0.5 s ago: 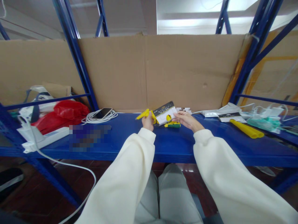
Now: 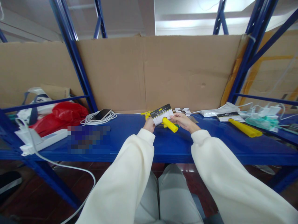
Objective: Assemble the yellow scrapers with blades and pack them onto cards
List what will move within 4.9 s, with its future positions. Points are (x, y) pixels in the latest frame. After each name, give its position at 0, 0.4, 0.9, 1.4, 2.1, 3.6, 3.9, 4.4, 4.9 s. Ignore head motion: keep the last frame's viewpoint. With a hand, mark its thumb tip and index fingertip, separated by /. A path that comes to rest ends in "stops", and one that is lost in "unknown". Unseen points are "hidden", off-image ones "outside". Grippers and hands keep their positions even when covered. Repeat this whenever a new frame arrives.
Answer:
yellow scraper: (169, 124) (174, 128) (176, 124) (177, 125) (175, 127) hidden (246, 126) stops
black and white packaging card: (162, 114) (164, 111) (171, 106) (167, 110) (164, 112) (229, 114) stops
left hand: (160, 112)/(159, 112) (158, 111)/(162, 110) (164, 114)/(161, 112) (170, 120)/(168, 110) (168, 119)/(164, 109) (170, 122)/(169, 113) (158, 121)/(160, 116) (154, 122)/(153, 121) unknown
right hand: (167, 116)/(171, 117) (169, 114)/(173, 114) (176, 110)/(180, 109) (173, 113)/(178, 108) (167, 117)/(171, 114) (233, 119)/(230, 120) (220, 113)/(217, 113) (185, 111)/(181, 110) (192, 117)/(191, 116)

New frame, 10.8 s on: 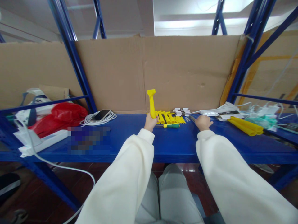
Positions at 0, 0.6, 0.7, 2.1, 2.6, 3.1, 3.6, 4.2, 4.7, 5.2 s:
yellow scraper: (152, 106) (152, 106) (152, 105) (164, 121) stops
metal scraper blade: (193, 119) (191, 116) (188, 115) (177, 114) (171, 116) (173, 116) (173, 117) (173, 118) stops
left hand: (159, 120)/(156, 115) (158, 119)/(155, 115) (158, 119)/(155, 114) (161, 128)/(163, 123) stops
right hand: (197, 119)/(198, 118) (193, 115)/(192, 116) (189, 114)/(189, 116) (180, 117)/(183, 119) (174, 118)/(178, 121) (173, 119)/(177, 121) (173, 122)/(176, 121) (173, 121)/(177, 120) (173, 122)/(178, 122) (172, 122)/(177, 123)

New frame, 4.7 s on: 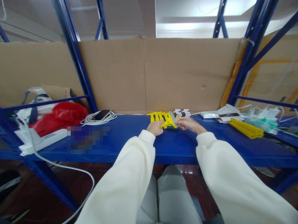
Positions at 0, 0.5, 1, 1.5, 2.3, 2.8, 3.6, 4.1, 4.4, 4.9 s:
yellow scraper: (165, 123) (165, 124) (164, 124) (160, 125) stops
yellow blade clamp plate: (183, 121) (183, 121) (183, 121) (183, 121) (183, 121) (183, 121) (185, 120) (179, 115) (173, 116) (169, 122)
left hand: (161, 128)/(164, 122) (160, 128)/(164, 122) (159, 128)/(163, 121) (163, 126)/(171, 120) (163, 127)/(169, 122) (163, 127)/(169, 122) (162, 127)/(169, 121) (162, 127)/(168, 119) stops
right hand: (173, 123)/(178, 123) (172, 124)/(178, 124) (173, 125)/(177, 125) (172, 125)/(176, 125) (184, 123)/(184, 122) (185, 123)/(185, 122) (186, 116)/(186, 116) (179, 114)/(179, 113) (170, 115)/(173, 115) (167, 119)/(171, 122)

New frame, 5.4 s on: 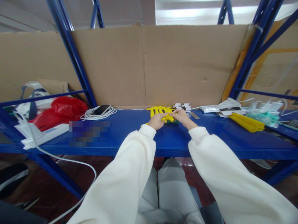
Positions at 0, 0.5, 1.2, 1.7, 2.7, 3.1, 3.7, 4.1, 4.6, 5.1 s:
yellow blade clamp plate: (170, 116) (170, 117) (169, 117) (171, 120) (174, 122) (173, 119) (169, 112) (170, 112) (169, 114) (169, 116)
left hand: (163, 121)/(169, 113) (163, 120)/(167, 115) (162, 121)/(168, 116) (163, 122)/(169, 120) (165, 123)/(172, 121) (165, 120)/(171, 118) (162, 118)/(167, 114) (163, 118)/(168, 115) (163, 119)/(167, 109) (162, 120)/(166, 111)
right hand: (167, 113)/(172, 115) (190, 118)/(188, 116) (187, 119)/(186, 117) (179, 114)/(178, 115) (172, 115)/(172, 117) (172, 111)/(174, 109) (169, 114)/(169, 116) (167, 114)/(169, 116) (166, 115)/(168, 118) (165, 116)/(168, 119)

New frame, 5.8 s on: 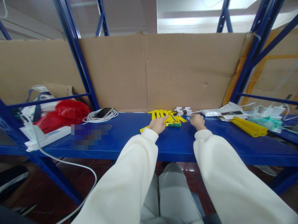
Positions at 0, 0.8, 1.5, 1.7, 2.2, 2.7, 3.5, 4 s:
yellow blade clamp plate: (170, 118) (172, 121) (172, 121) (172, 121) (170, 116) (168, 113) (166, 113) (166, 113)
right hand: (191, 120)/(189, 115) (193, 122)/(190, 119) (193, 121)/(191, 118) (192, 121)/(192, 118) (182, 113)/(180, 114) (172, 115)/(173, 117) (171, 114)/(172, 111) (169, 116)/(172, 112)

